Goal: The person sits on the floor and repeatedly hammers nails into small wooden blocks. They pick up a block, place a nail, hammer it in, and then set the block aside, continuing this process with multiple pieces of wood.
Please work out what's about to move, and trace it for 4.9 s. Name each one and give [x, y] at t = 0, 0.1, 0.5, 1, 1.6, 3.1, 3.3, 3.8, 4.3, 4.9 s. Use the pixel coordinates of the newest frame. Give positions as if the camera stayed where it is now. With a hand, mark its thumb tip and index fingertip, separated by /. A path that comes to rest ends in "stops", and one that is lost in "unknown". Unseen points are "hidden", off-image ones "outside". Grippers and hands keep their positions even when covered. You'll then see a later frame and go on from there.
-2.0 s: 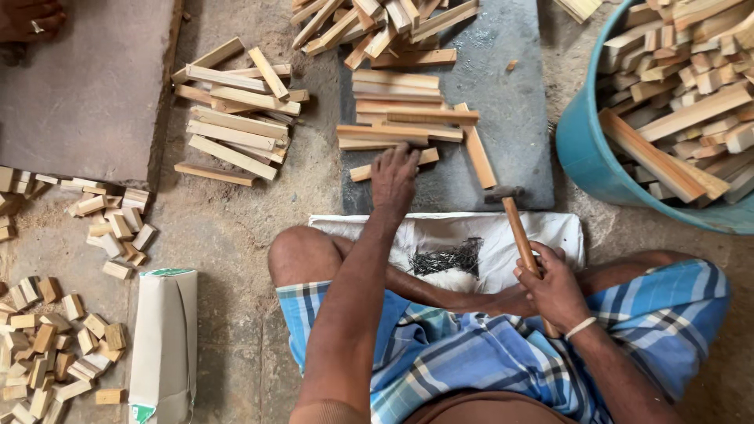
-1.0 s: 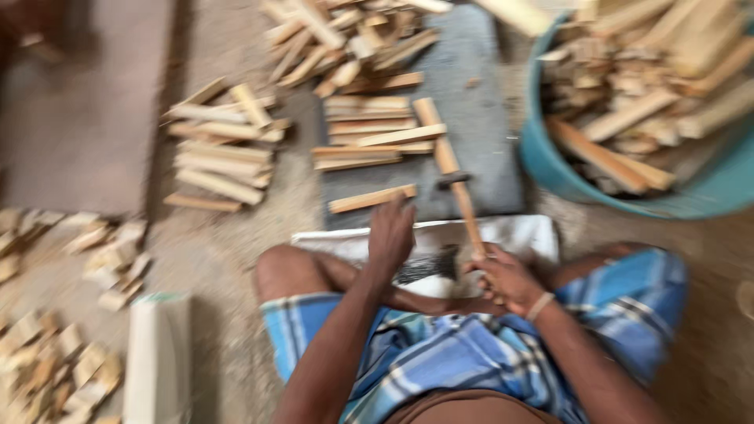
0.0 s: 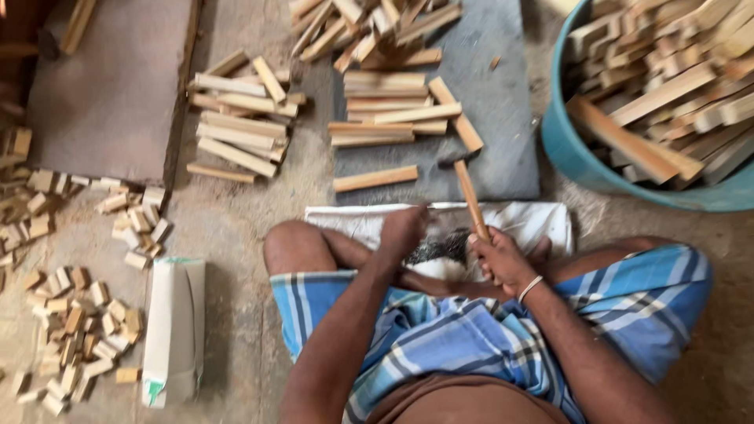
hammer with wooden handle: [472, 205] [473, 206] [475, 208] [468, 199] [455, 203] [474, 204] [474, 206] [475, 208] [454, 207] [465, 197]
left hand: [427, 217]/[427, 206] [409, 196]/[410, 187] [411, 169]/[408, 155] [411, 172]/[407, 162] [404, 173]/[398, 151] [447, 233]/[443, 224] [411, 195]/[410, 186] [408, 172]/[407, 164] [407, 176]/[406, 167] [408, 181]/[408, 162]
right hand: [472, 241]/[470, 235] [472, 241]/[470, 235] [471, 243]/[469, 238] [474, 236]/[484, 226] [477, 236]/[488, 223] [476, 236]/[478, 244] [477, 236]/[474, 240] [475, 237]/[477, 246] [471, 242]/[485, 232] [476, 234]/[486, 234]

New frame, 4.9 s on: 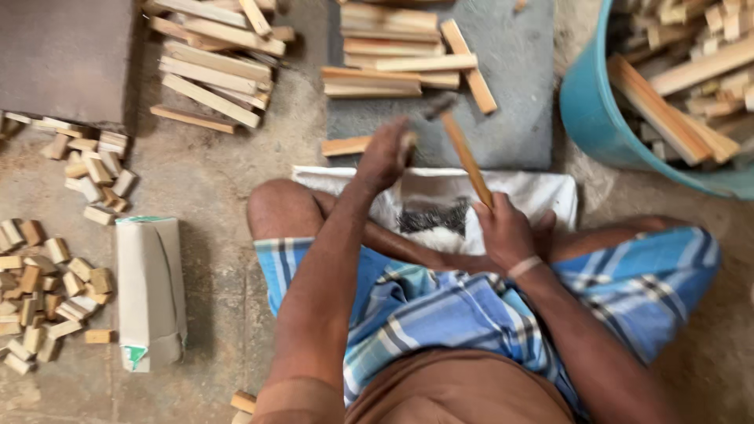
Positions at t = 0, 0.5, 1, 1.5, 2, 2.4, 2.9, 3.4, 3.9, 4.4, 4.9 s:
hammer with wooden handle: [469, 163] [494, 177] [494, 179] [473, 179] [483, 169] [476, 173] [477, 176] [458, 174] [460, 160] [498, 174] [471, 179]
light orange wooden strip: [366, 144] [200, 58] [206, 80] stops
orange-brown wooden strip: [371, 77] [371, 77] [400, 138] [375, 137] [375, 137] [375, 137] [366, 139] [366, 139] [368, 137] [394, 132] [372, 144]
left hand: [407, 141]/[409, 119] [356, 91]/[359, 63] [379, 136]/[385, 131] [447, 220]/[458, 217] [449, 206]/[452, 195] [420, 170]/[433, 150] [410, 127]/[408, 114] [410, 131]/[405, 121] [401, 131]/[399, 108] [364, 122]/[345, 112] [452, 226]/[456, 218]
right hand: [478, 204]/[487, 204] [489, 217]/[490, 229] [486, 217]/[489, 226] [479, 213]/[481, 225] [481, 207]/[483, 216] [480, 210]/[473, 209] [475, 210]/[474, 219] [470, 210]/[484, 202] [476, 203]/[488, 193] [493, 212]/[496, 224] [477, 217]/[478, 223]

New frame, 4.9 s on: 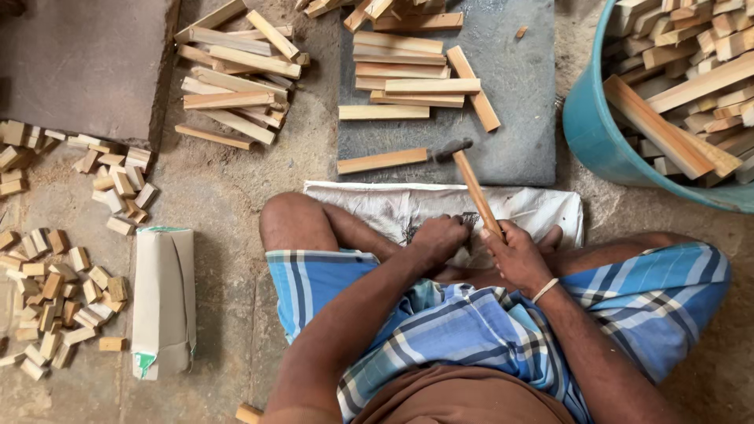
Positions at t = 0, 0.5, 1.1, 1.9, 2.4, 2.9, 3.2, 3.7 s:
hammer with wooden handle: [477, 196] [487, 190] [486, 194] [520, 187] [492, 205] [489, 195] [490, 191] [499, 200]
orange-brown wooden strip: [382, 160] [382, 160] [378, 162] [380, 162] [251, 108] [225, 89] stops
pale yellow wooden strip: [384, 113] [384, 113] [384, 113] [384, 113] [384, 113] [416, 147] [415, 145] [407, 157]
left hand: [460, 243]/[464, 235] [438, 195]/[437, 179] [416, 149]/[419, 133] [405, 153]/[406, 125] [330, 130]/[334, 106] [386, 147]/[391, 152] [387, 152]/[392, 149] [424, 191]/[427, 173]
right hand: [484, 233]/[484, 239] [485, 227]/[484, 233] [480, 227]/[481, 234] [500, 229]/[509, 205] [490, 248]/[495, 258] [489, 234]/[490, 242] [490, 230]/[491, 239] [497, 236]/[498, 248]

